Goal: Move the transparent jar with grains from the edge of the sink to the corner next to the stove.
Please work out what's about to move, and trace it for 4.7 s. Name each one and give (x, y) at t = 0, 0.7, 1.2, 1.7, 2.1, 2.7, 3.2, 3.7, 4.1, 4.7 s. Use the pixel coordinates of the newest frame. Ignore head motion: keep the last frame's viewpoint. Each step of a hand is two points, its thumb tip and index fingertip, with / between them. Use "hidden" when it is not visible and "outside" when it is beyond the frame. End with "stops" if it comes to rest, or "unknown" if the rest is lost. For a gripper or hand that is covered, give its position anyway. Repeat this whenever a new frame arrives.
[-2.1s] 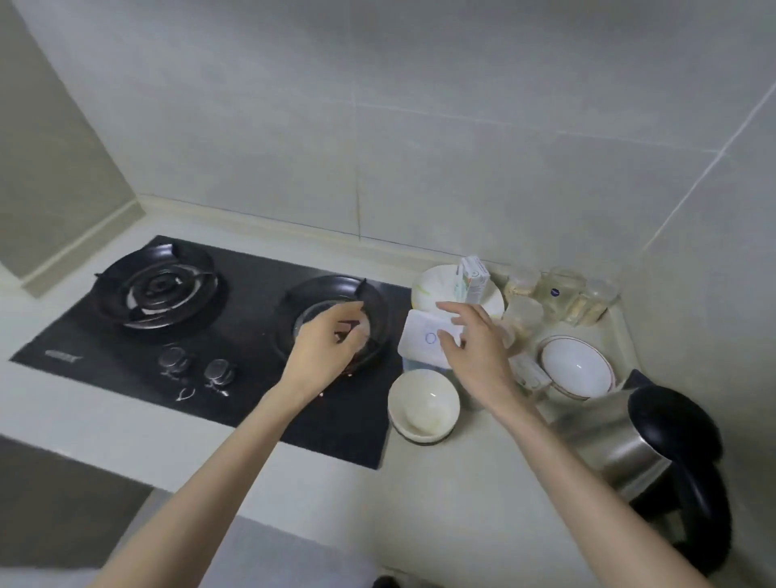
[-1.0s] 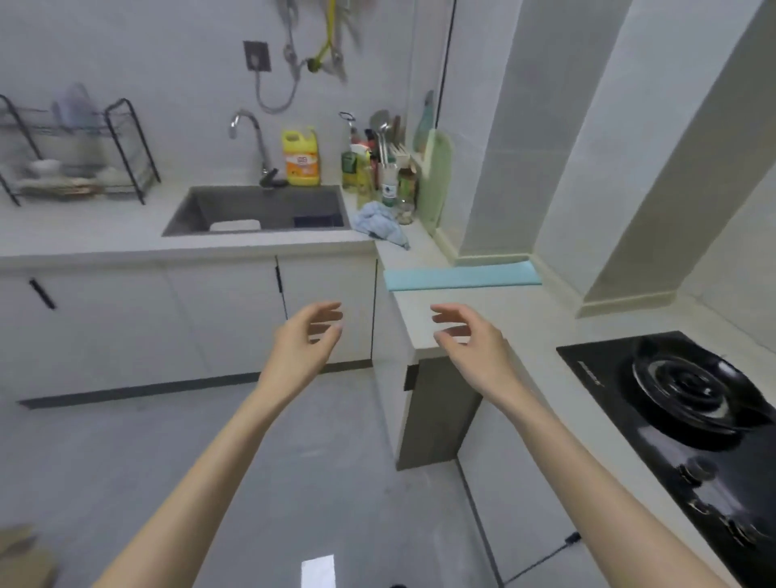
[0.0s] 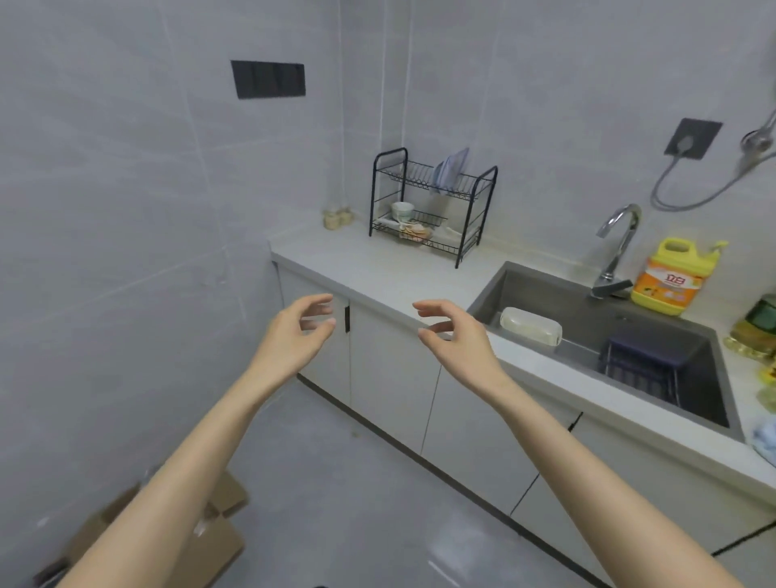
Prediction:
transparent jar with grains: (331, 219) (331, 219) (331, 219) (331, 219) (334, 216) (334, 216) (335, 202) (367, 197) (410, 220) (502, 309)
transparent jar with grains: (346, 216) (346, 216) (346, 216) (346, 216) (345, 212) (349, 213) (358, 202) (389, 204) (432, 233) (512, 348)
left hand: (332, 319)/(334, 295) (289, 211)/(292, 200) (301, 187)/(302, 179) (319, 192)/(316, 183) (333, 206)/(330, 201) (336, 207)/(333, 199) (336, 194)/(333, 182) (362, 191)/(367, 173) (401, 212)/(421, 195) (490, 307)/(543, 287)
right hand: (422, 329)/(414, 304) (341, 214)/(338, 201) (337, 193)/(336, 183) (344, 193)/(345, 183) (344, 202)/(347, 195) (338, 203)/(345, 195) (345, 190)/(359, 180) (372, 190)/(395, 180) (414, 219)/(444, 206) (497, 326)/(553, 333)

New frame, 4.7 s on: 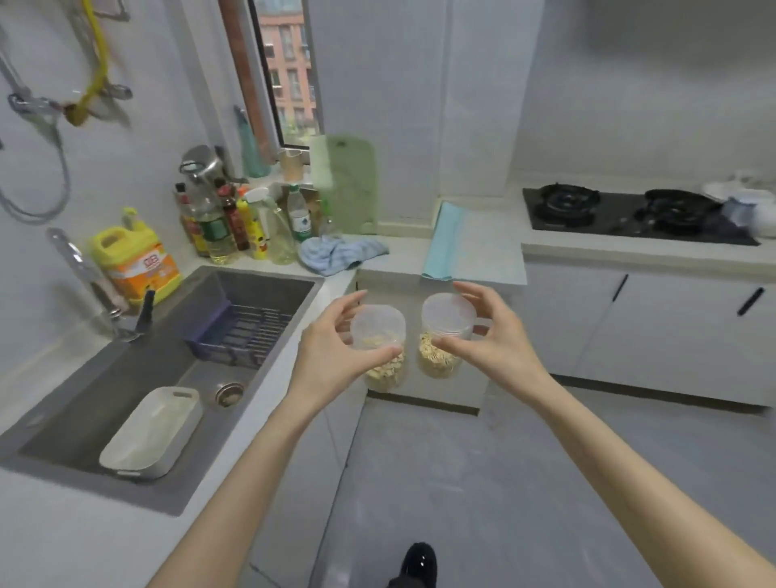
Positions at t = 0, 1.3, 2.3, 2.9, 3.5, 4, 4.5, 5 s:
transparent jar with grains: (380, 346) (717, 199) outside outside outside outside outside hidden
transparent jar with grains: (444, 332) (767, 200) outside outside outside outside outside hidden
left hand: (399, 350)/(368, 291) (733, 201)/(722, 176) outside outside outside outside outside/(772, 161) (739, 185)/(724, 176)
right hand: (431, 340)/(452, 283) (756, 199)/outside outside outside outside outside outside (744, 181)/(729, 173)

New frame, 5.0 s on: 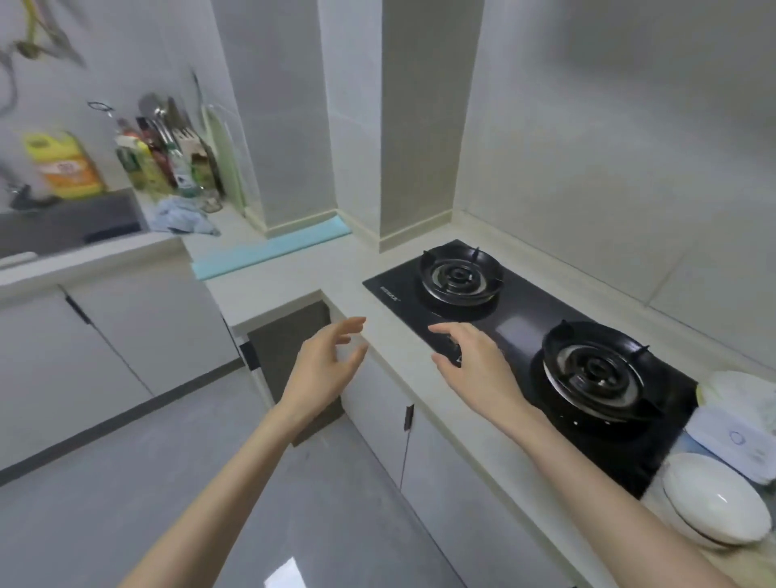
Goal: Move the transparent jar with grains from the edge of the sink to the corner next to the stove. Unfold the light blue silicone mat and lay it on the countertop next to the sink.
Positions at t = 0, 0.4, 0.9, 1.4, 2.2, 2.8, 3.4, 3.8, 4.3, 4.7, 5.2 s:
light blue silicone mat: (273, 247) (273, 247) (273, 247) (273, 247) (272, 250) (274, 248) (238, 232) (143, 253) outside outside outside
left hand: (365, 343)/(367, 317) (211, 319)/(215, 298) (204, 277)/(205, 261) (218, 248)/(220, 238) (234, 264)/(246, 249) (246, 261)/(242, 253) (190, 256)/(198, 236) (79, 288)/(89, 262) outside outside outside
right hand: (436, 351)/(430, 324) (295, 318)/(290, 295) (269, 264)/(265, 249) (289, 241)/(283, 230) (309, 246)/(299, 233) (313, 235)/(302, 229) (287, 221)/(268, 212) (199, 234)/(172, 226) outside outside outside

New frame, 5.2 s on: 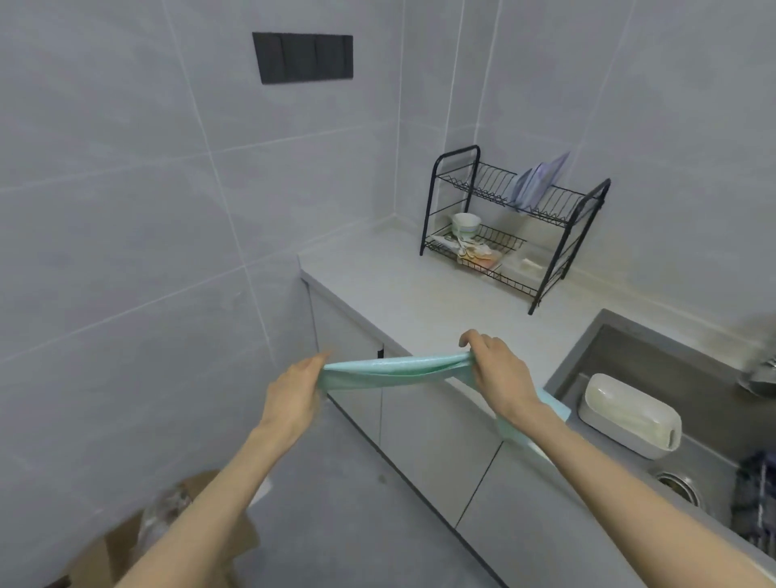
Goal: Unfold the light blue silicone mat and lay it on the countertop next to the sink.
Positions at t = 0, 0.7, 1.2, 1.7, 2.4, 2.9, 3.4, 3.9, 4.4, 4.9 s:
light blue silicone mat: (403, 371) (415, 283) (439, 272) (451, 276) (451, 283) (441, 271) (419, 283) (418, 296) stops
left hand: (310, 381)/(330, 343) (358, 264)/(375, 257) (396, 248)/(410, 249) (410, 253)/(431, 251) (422, 273)/(429, 267) (391, 291)/(399, 280) (379, 281)/(384, 285) (375, 295)/(381, 296) (377, 299)/(380, 297) (369, 291)/(378, 289)
right hand: (482, 367)/(466, 346) (467, 286)/(464, 279) (478, 281)/(481, 278) (494, 287)/(489, 280) (480, 300)/(488, 298) (471, 295)/(472, 297) (448, 314)/(448, 318) (427, 333)/(433, 330) (432, 327)/(434, 334) (414, 316)/(417, 325)

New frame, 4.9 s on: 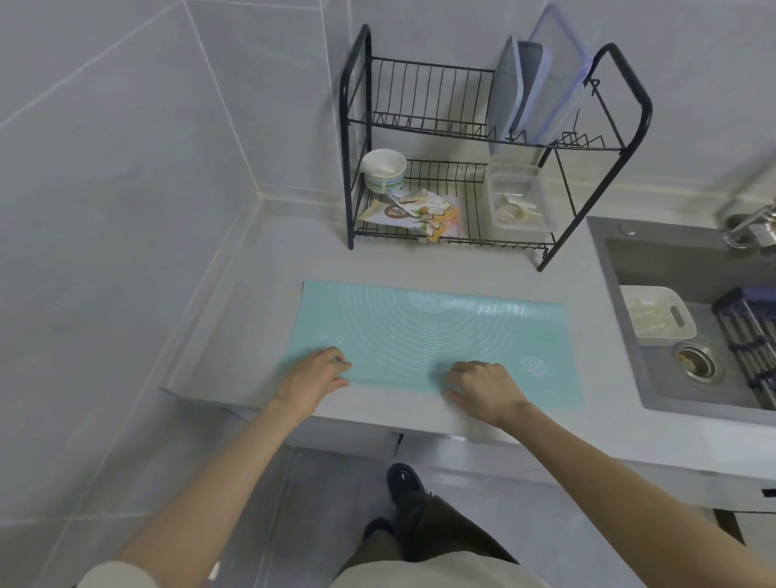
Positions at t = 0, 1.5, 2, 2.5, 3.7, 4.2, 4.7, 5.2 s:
light blue silicone mat: (430, 342) (445, 342) (446, 341) (457, 342) (440, 324) (445, 340) (440, 336) (450, 302)
left hand: (347, 374)/(351, 356) (266, 385)/(277, 381) (284, 347)/(288, 348) (301, 293)/(304, 299) (324, 278)/(325, 258) (430, 318)/(420, 297) (389, 259)/(392, 256) (352, 238)/(370, 212)
right hand: (450, 381)/(453, 383) (337, 373)/(347, 373) (328, 376)/(342, 369) (366, 343)/(382, 330) (491, 300)/(483, 301) (495, 290)/(484, 283) (483, 328)/(488, 310) (540, 220)/(540, 217)

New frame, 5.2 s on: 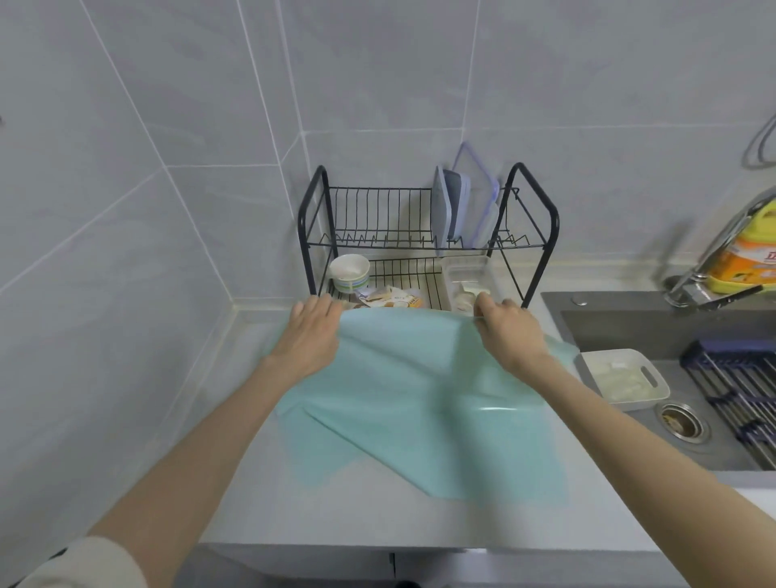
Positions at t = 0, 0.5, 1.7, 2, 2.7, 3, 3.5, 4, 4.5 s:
light blue silicone mat: (422, 394) (406, 295) (398, 434) (403, 460) (408, 462) (408, 462) (408, 451) (410, 448) (421, 447)
left hand: (317, 347)/(332, 323) (277, 238)/(311, 213) (289, 519)/(325, 482) (303, 587)/(336, 534) (442, 457)/(451, 430) (460, 391)/(467, 377) (458, 363)/(459, 353) (460, 355)/(458, 358) (457, 357)/(459, 348)
right hand: (485, 314)/(485, 310) (517, 219)/(499, 210) (523, 479)/(503, 474) (519, 560)/(496, 553) (569, 476)/(562, 456) (550, 424)/(550, 414) (535, 408)/(532, 409) (537, 391)/(537, 396) (520, 378)/(530, 375)

